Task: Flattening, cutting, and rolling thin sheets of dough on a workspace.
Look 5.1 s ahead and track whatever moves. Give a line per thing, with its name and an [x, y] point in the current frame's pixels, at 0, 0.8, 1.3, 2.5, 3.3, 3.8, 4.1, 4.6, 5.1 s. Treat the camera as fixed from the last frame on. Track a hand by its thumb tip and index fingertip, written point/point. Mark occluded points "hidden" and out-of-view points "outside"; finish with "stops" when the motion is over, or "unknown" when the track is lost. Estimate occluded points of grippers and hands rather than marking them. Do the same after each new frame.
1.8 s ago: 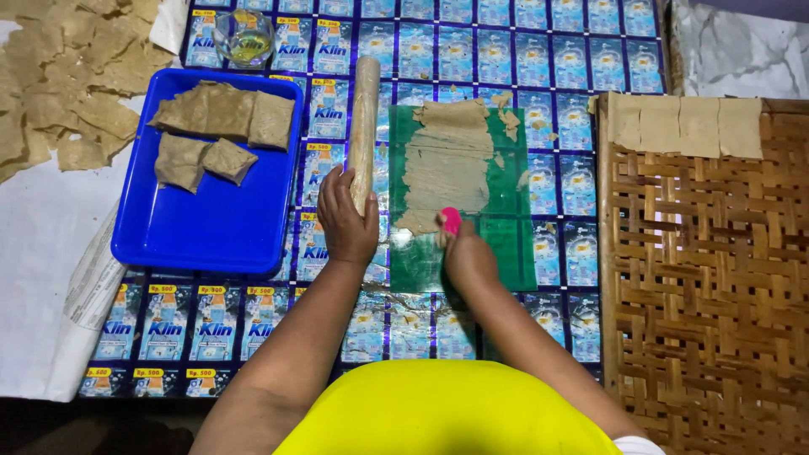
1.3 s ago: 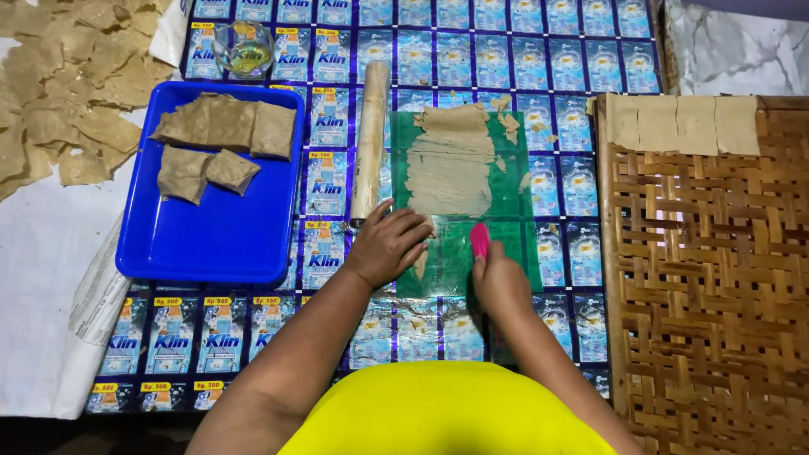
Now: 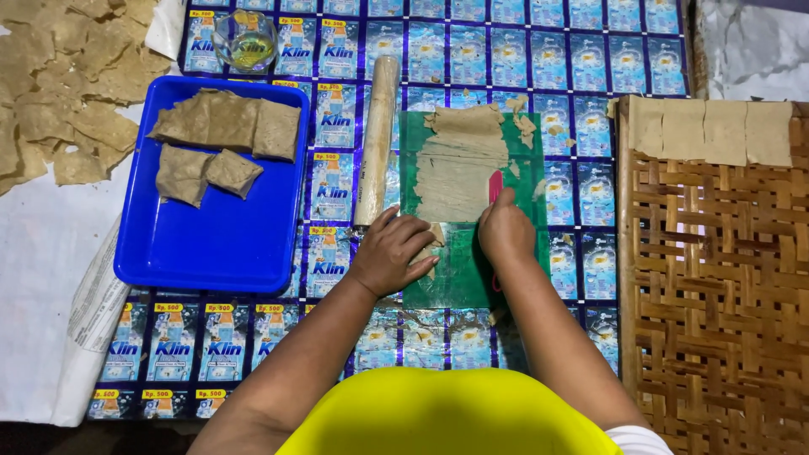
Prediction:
pink plastic spatula: [496, 195] [468, 230] [457, 223] [522, 228] [512, 152] [533, 172] [515, 187] [496, 194] [518, 203]
ragged dough sheet: [461, 162] [461, 162] [461, 162] [461, 162] [459, 137] stops
thin rectangular dough piece: hidden hidden [470, 194] [470, 194] [470, 194] [470, 194] [470, 194] [474, 192] [452, 207]
left hand: [436, 258]/[430, 238] [432, 255]/[438, 233] [431, 256]/[437, 233] [426, 249]/[433, 231] [427, 251]/[434, 236] [426, 251]/[433, 234] [426, 236]/[432, 219] [418, 179]/[442, 184] [405, 187]/[440, 187]
right hand: [491, 204]/[505, 203] [465, 240]/[478, 238] [450, 240]/[466, 238] [532, 249]/[525, 222] [529, 160]/[517, 145] [538, 171]/[545, 181] [516, 190]/[523, 196] [498, 204]/[502, 201] [527, 231]/[528, 203]

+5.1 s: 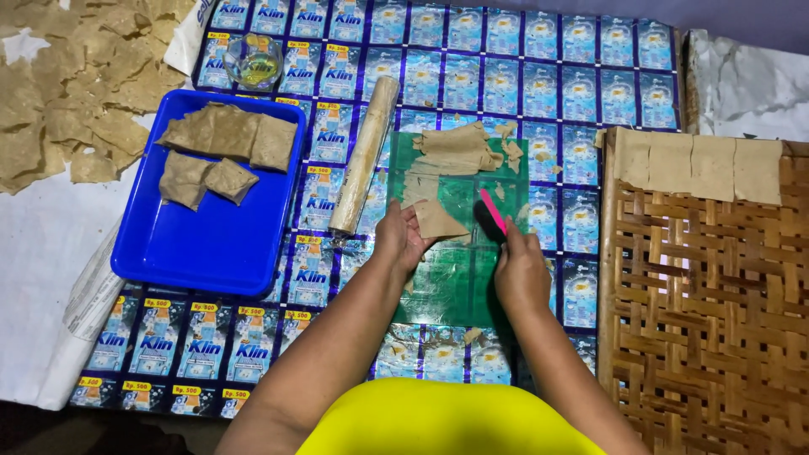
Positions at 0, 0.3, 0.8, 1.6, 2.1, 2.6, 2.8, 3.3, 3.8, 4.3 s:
pink plastic spatula: [497, 219] [509, 229] [518, 236] stops
thin rectangular dough piece: [437, 221] [432, 240] [453, 269] [639, 288] outside outside outside stops
left hand: [393, 199]/[427, 201] [387, 211]/[421, 216] [426, 208]/[460, 230] [505, 293]/[506, 258] [501, 300]/[502, 263] stops
right hand: [504, 246]/[507, 219] [508, 250]/[521, 232] [515, 242]/[471, 255] [712, 290]/[665, 278] outside outside outside outside outside outside

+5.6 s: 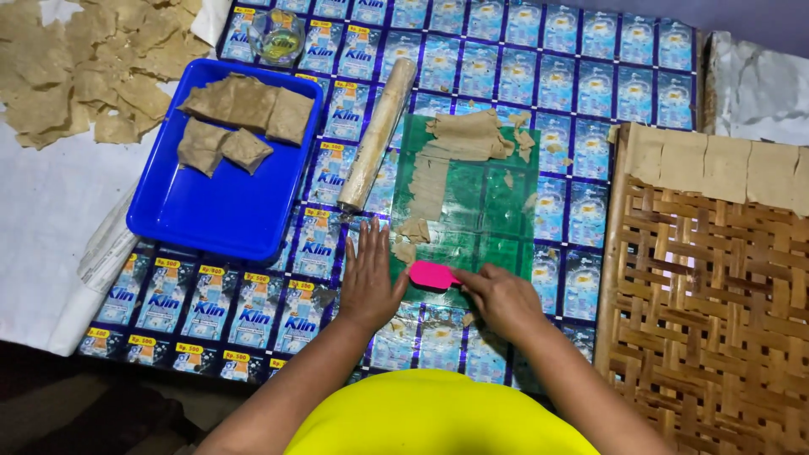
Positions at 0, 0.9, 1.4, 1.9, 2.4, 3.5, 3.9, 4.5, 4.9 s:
pink plastic spatula: [444, 277] [504, 171] [488, 150] [508, 110] [521, 141] [520, 148] [446, 124] [441, 124] [531, 152]
left hand: [407, 270]/[382, 227] [403, 239]/[402, 231] [459, 167]/[459, 160] [449, 124]/[452, 110] [453, 151]/[458, 139] [442, 166]/[439, 129] [436, 167]/[438, 140] [440, 156]/[436, 127] [436, 163]/[435, 132]
right hand: [466, 287]/[456, 268] [508, 191]/[506, 196] [494, 186]/[495, 181] [520, 138]/[522, 130] [516, 174]/[527, 175] [510, 181]/[514, 189] [448, 171]/[459, 175] [441, 181]/[454, 178] [526, 205]/[534, 210]

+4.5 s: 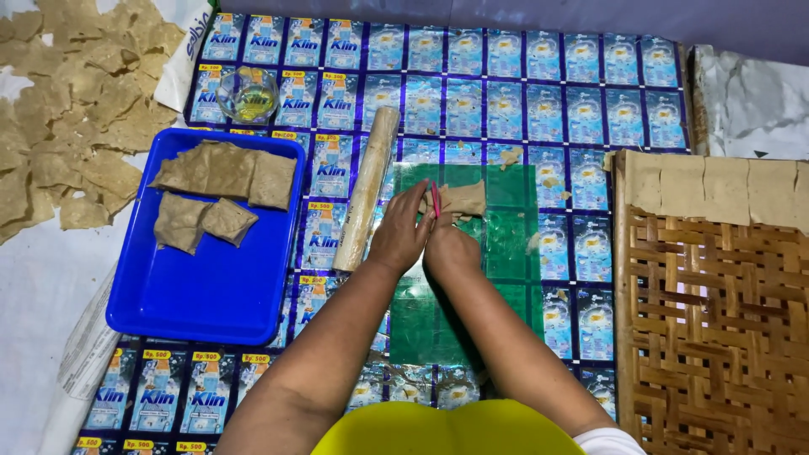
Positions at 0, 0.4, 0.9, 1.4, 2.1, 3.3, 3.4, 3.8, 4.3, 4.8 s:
wooden rolling pin: [367, 188] [367, 188] [367, 188] [367, 188] [367, 188] [454, 198] [454, 199] [449, 205] [448, 208] [449, 197]
pink plastic spatula: [436, 206] [536, 232] [599, 232] stops
left hand: [433, 212]/[425, 183] [429, 218]/[425, 187] [430, 226]/[451, 206] [455, 196]/[452, 189] [434, 219]/[451, 198] [447, 202]/[437, 183] [437, 182]/[425, 183] [425, 177]/[416, 186] [420, 179]/[415, 169] [421, 156]/[420, 119]
right hand: [435, 230]/[447, 224] [525, 249]/[534, 252] [473, 243]/[477, 206] [479, 196]/[484, 191] [469, 223]/[460, 199] [488, 169]/[496, 177] [488, 170]/[496, 177] [484, 177]/[491, 185] [487, 182]/[492, 153] [482, 159]/[491, 124]

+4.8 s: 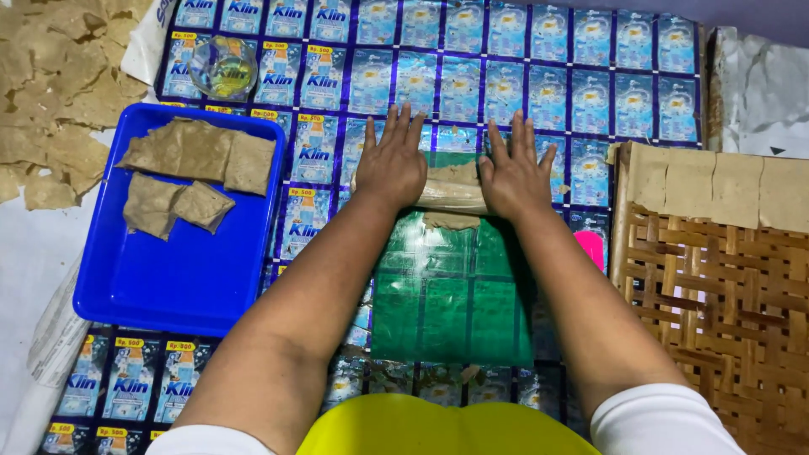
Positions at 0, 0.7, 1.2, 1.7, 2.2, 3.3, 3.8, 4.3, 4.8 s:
wooden rolling pin: [446, 196] [443, 229] [443, 211] [442, 219] [438, 245] [433, 260] [436, 235] [440, 198] [437, 219]
left hand: [419, 152]/[418, 112] [421, 221]/[411, 185] [417, 179]/[412, 145] [416, 194]/[412, 159] [411, 247]/[409, 212] [408, 285]/[403, 243] [415, 232]/[404, 195] [415, 149]/[401, 117] [411, 198]/[403, 163]
right hand: [483, 157]/[494, 119] [471, 225]/[504, 186] [476, 180]/[490, 145] [471, 196]/[492, 160] [467, 253]/[498, 214] [466, 287]/[493, 244] [465, 239]/[496, 197] [466, 153]/[487, 117] [465, 200]/[484, 163]

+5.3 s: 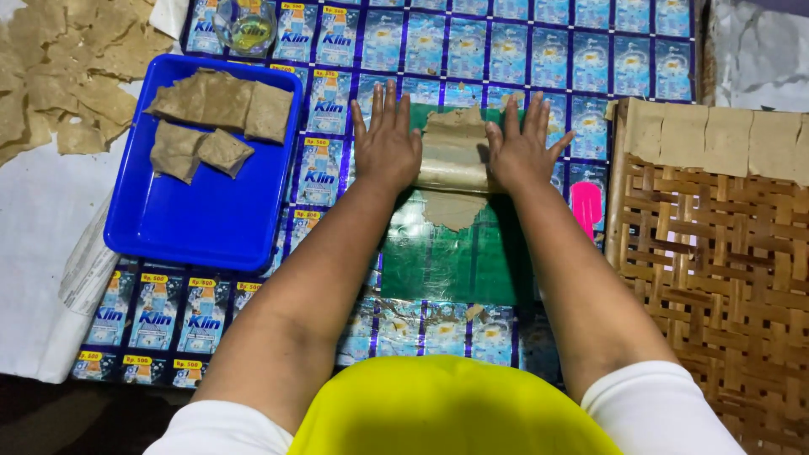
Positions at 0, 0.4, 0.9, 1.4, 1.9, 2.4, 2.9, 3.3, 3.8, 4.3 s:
wooden rolling pin: [449, 176] [444, 197] [440, 218] [441, 227] [441, 227] [446, 219] [449, 180] [448, 157] [444, 199] [447, 206]
left hand: [415, 131]/[402, 93] [411, 174]/[406, 138] [409, 232]/[404, 190] [423, 321]/[423, 279] [417, 318]/[422, 281] [418, 228]/[409, 189] [422, 133]/[411, 103] [422, 88]/[398, 50] [416, 184]/[414, 150] [420, 176]/[419, 126]
right hand: [493, 125]/[513, 99] [483, 174]/[503, 141] [479, 229]/[508, 190] [549, 268]/[561, 270] [530, 283]/[540, 292] [476, 238]/[496, 205] [480, 148]/[498, 110] [480, 98]/[505, 61] [470, 202]/[497, 160] [479, 160]/[498, 131]

